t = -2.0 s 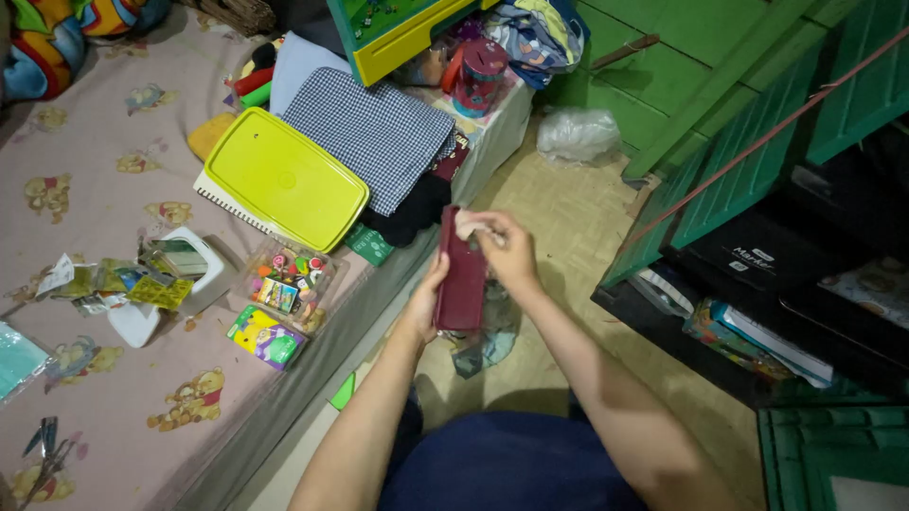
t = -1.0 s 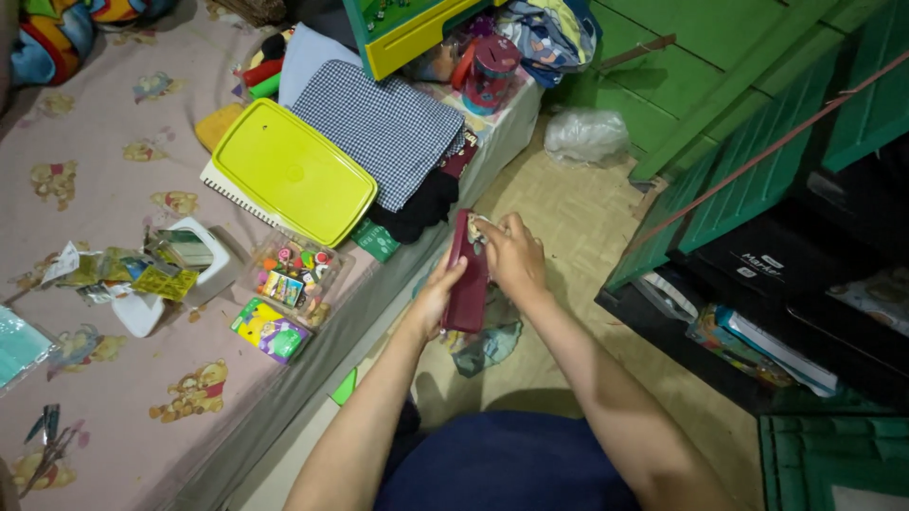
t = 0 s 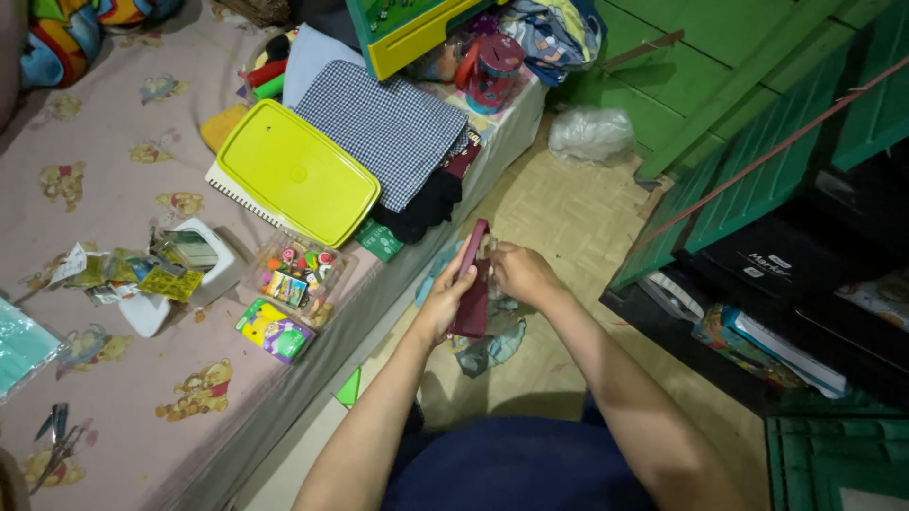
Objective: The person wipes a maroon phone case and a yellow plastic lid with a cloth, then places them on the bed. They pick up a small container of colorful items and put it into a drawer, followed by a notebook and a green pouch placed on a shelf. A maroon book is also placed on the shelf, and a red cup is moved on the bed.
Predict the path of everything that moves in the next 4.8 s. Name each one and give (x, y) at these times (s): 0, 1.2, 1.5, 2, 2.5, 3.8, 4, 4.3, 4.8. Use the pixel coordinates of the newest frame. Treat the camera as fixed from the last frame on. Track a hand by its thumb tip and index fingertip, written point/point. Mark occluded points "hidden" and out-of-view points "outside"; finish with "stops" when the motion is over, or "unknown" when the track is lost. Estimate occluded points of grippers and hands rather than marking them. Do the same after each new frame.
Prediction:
maroon phone case: (473, 280) (466, 266) (471, 267) (470, 270) (464, 265) (466, 270) (462, 265) (467, 265) (458, 257)
pale green patterned cloth: (491, 321) (501, 309) (492, 315) (489, 317) (491, 313) (496, 316) (504, 310) (509, 309) (486, 332)
left hand: (473, 265)/(468, 236) (452, 252)/(449, 232) (472, 258)/(460, 231) (480, 267)/(472, 235) (465, 255)/(454, 225) (461, 258)/(450, 235) (445, 251)/(438, 230) (453, 255)/(457, 243) (430, 247)/(468, 250)
right hand: (497, 265)/(493, 265) (509, 234)/(512, 203) (493, 245)/(499, 220) (491, 252)/(487, 249) (486, 255)/(477, 229) (492, 266)/(502, 248) (523, 250)/(518, 225) (532, 231)/(541, 234) (486, 262)/(470, 257)

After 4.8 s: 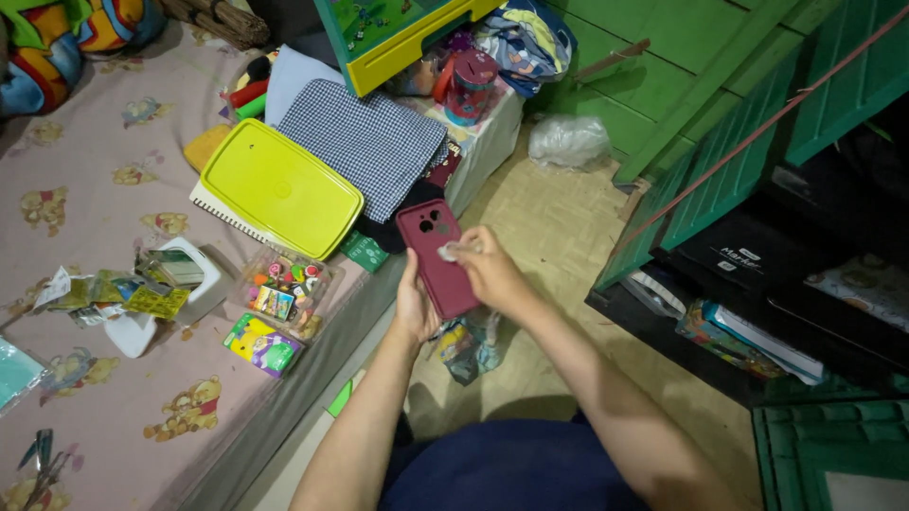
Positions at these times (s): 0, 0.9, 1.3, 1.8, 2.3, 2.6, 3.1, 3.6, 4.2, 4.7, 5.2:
maroon phone case: (439, 258) (457, 283) (447, 270) (443, 268) (443, 266) (438, 267) (436, 263) (457, 268) (435, 261) (435, 253) (459, 267)
pale green patterned cloth: (469, 329) (474, 340) (466, 349) (459, 350) (464, 349) (468, 348) (485, 316) (476, 335) (464, 348) (464, 349) (500, 309)
left hand: (411, 249)/(448, 252) (434, 263)/(464, 274) (414, 248)/(450, 260) (412, 235)/(458, 254) (411, 245)/(448, 258) (409, 246)/(448, 255) (401, 245)/(448, 250) (435, 255)/(460, 261) (413, 249)/(439, 255) (407, 244)/(442, 245) (423, 250)/(474, 258)
right hand: (465, 262)/(449, 257) (466, 262)/(447, 250) (454, 301)/(432, 296) (457, 319)/(438, 330) (472, 310)/(453, 318) (465, 306)/(464, 312) (515, 251)/(497, 239) (475, 266)/(472, 261) (464, 311)/(457, 312) (457, 311)/(448, 308) (529, 225)/(527, 216)

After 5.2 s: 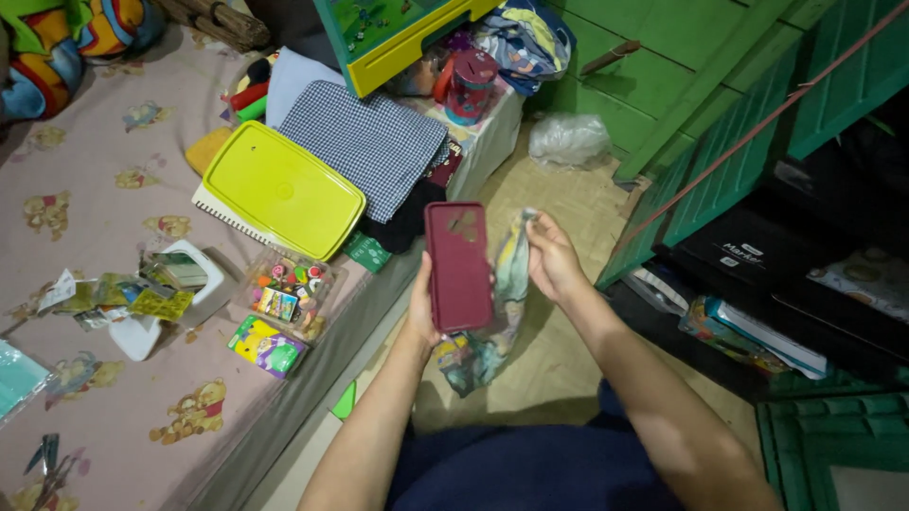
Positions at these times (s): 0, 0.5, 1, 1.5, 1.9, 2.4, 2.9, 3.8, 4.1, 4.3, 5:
maroon phone case: (459, 265) (447, 258) (437, 258) (465, 272) (479, 281) (465, 266) (448, 265) (465, 268) (462, 269) (460, 269) (449, 262)
pale green patterned cloth: (500, 307) (485, 308) (488, 285) (482, 315) (491, 306) (476, 301) (472, 319) (483, 323) (484, 316) (482, 323) (476, 339)
left hand: (423, 248)/(473, 256) (401, 247)/(454, 245) (412, 243)/(440, 249) (446, 254)/(470, 256) (462, 269)/(487, 276) (429, 256)/(473, 269) (420, 245)/(462, 259) (440, 249)/(472, 263) (439, 249)/(469, 262) (444, 253)/(466, 265) (427, 245)/(457, 253)
right hand: (528, 223)/(526, 214) (489, 266)/(484, 260) (529, 226)/(523, 226) (470, 264)/(460, 241) (476, 242)/(475, 237) (457, 284)/(454, 280) (454, 320)/(449, 322) (487, 264)/(482, 257) (481, 275)/(481, 265) (479, 279)/(479, 275) (463, 309)/(455, 309)

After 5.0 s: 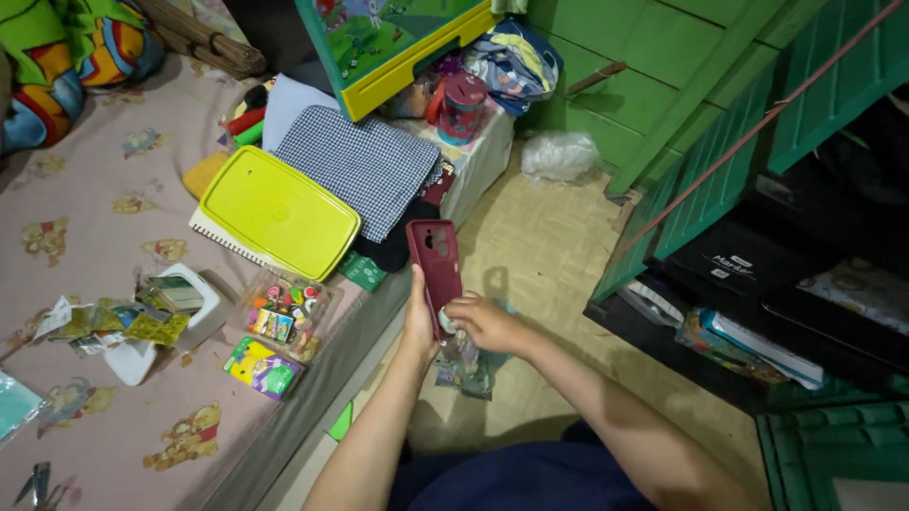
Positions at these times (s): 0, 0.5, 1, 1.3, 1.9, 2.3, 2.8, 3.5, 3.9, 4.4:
maroon phone case: (438, 275) (442, 275) (462, 287) (453, 284) (454, 288) (467, 296) (488, 286) (504, 301) (498, 294) (494, 303)
pale green patterned cloth: (466, 352) (475, 313) (477, 331) (475, 332) (491, 309) (502, 312) (511, 310) (511, 354) (529, 304) (517, 317)
left hand: (414, 259)/(445, 265) (428, 266)/(438, 267) (458, 281)/(461, 271) (444, 277)/(452, 272) (477, 284)/(437, 265) (462, 283)/(458, 271) (491, 280)/(480, 249) (506, 291)/(500, 248) (497, 281)/(484, 240) (496, 308)/(486, 247)
right hand: (452, 322)/(445, 322) (477, 265)/(471, 249) (482, 267)/(468, 247) (471, 281)/(456, 272) (504, 250)/(494, 248) (518, 242)/(531, 240) (528, 251)/(538, 219) (519, 251)/(514, 241) (536, 248)/(536, 239) (503, 247)/(497, 237)

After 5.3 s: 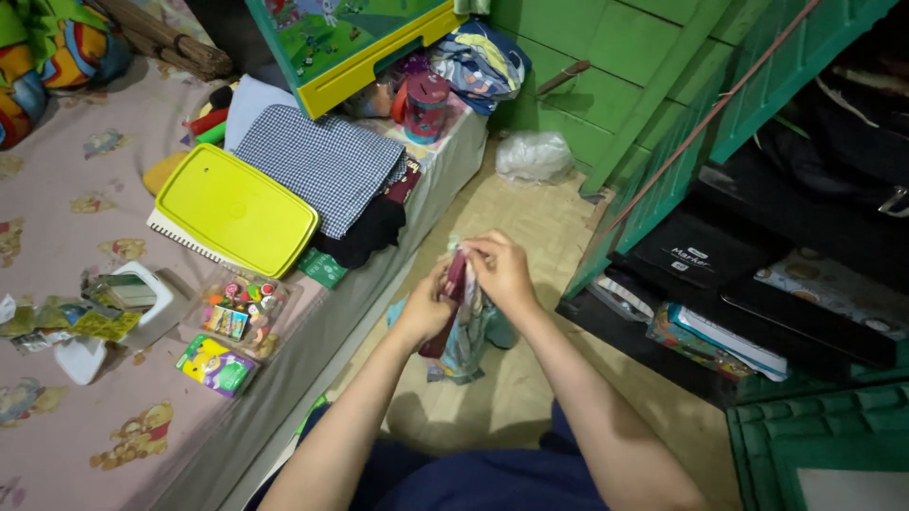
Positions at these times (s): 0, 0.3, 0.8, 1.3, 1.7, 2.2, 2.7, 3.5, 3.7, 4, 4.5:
maroon phone case: (445, 304) (440, 307) (432, 268) (429, 257) (410, 248) (385, 232) (425, 260) (420, 262) (436, 272) (442, 278) (363, 259)
pale green patterned cloth: (466, 319) (458, 313) (485, 288) (455, 311) (445, 292) (447, 309) (452, 314) (449, 321) (455, 332) (458, 333) (453, 322)
left hand: (452, 309)/(460, 262) (445, 304)/(452, 271) (424, 257)/(406, 234) (403, 244)/(419, 239) (380, 229)/(416, 242) (349, 227)/(368, 220) (394, 248)/(419, 245) (409, 249)/(403, 234) (425, 258)/(420, 244) (430, 264)/(430, 250) (353, 243)/(347, 240)
right hand: (468, 253)/(461, 245) (451, 268)/(443, 260) (527, 233)/(524, 227) (440, 276)/(422, 252) (420, 297)/(404, 285) (429, 295)/(417, 274) (437, 273)/(433, 239) (430, 282)/(433, 246) (442, 274)/(447, 237) (447, 269)/(453, 236) (467, 250)/(476, 225)

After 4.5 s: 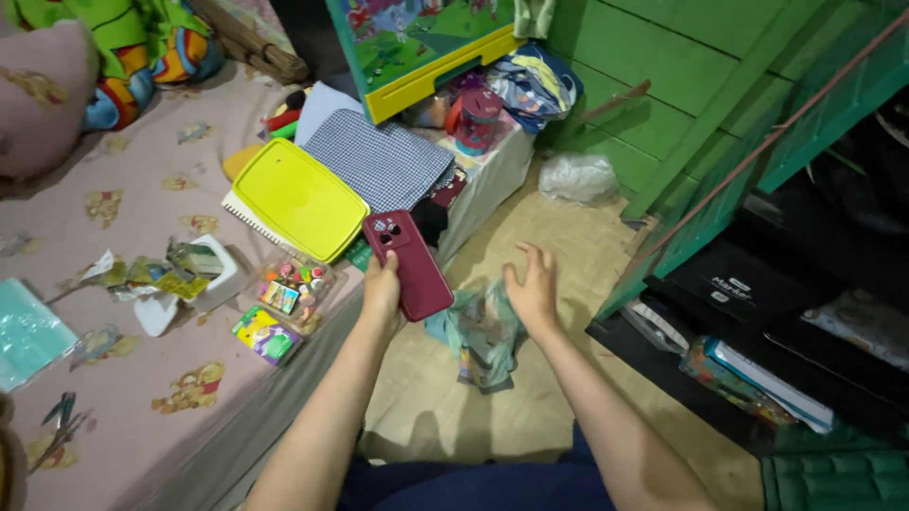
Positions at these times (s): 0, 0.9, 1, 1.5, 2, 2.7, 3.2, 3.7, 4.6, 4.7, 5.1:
maroon phone case: (408, 264) (295, 305) (261, 334) (190, 398) (182, 407) (169, 402) stops
pale green patterned cloth: (483, 332) (483, 332) (483, 332) (483, 332) (483, 332) (483, 332) (483, 332) (483, 332) (483, 332) (527, 339) (532, 341)
yellow plastic lid: (300, 200) (300, 200) (300, 200) (300, 200) (300, 200) (303, 200) (318, 204) (365, 169) (468, 299) (472, 313) (480, 334)
left hand: (401, 247)/(395, 245) (264, 311)/(255, 305) (229, 352)/(222, 343) (141, 416)/(131, 412) (125, 418)/(105, 415) (285, 255)/(279, 239) (300, 234)/(294, 247) (332, 187)/(321, 190) (455, 287)/(442, 286) (460, 299)/(445, 298) (472, 316)/(454, 309)
right hand: (506, 266)/(517, 243) (324, 327)/(330, 303) (294, 349)/(296, 325) (229, 404)/(218, 387) (228, 403)/(216, 381) (354, 201)/(354, 191) (371, 200)/(382, 199) (426, 188)/(426, 191) (528, 312)/(527, 313) (526, 335)/(542, 315) (538, 329)/(543, 326)

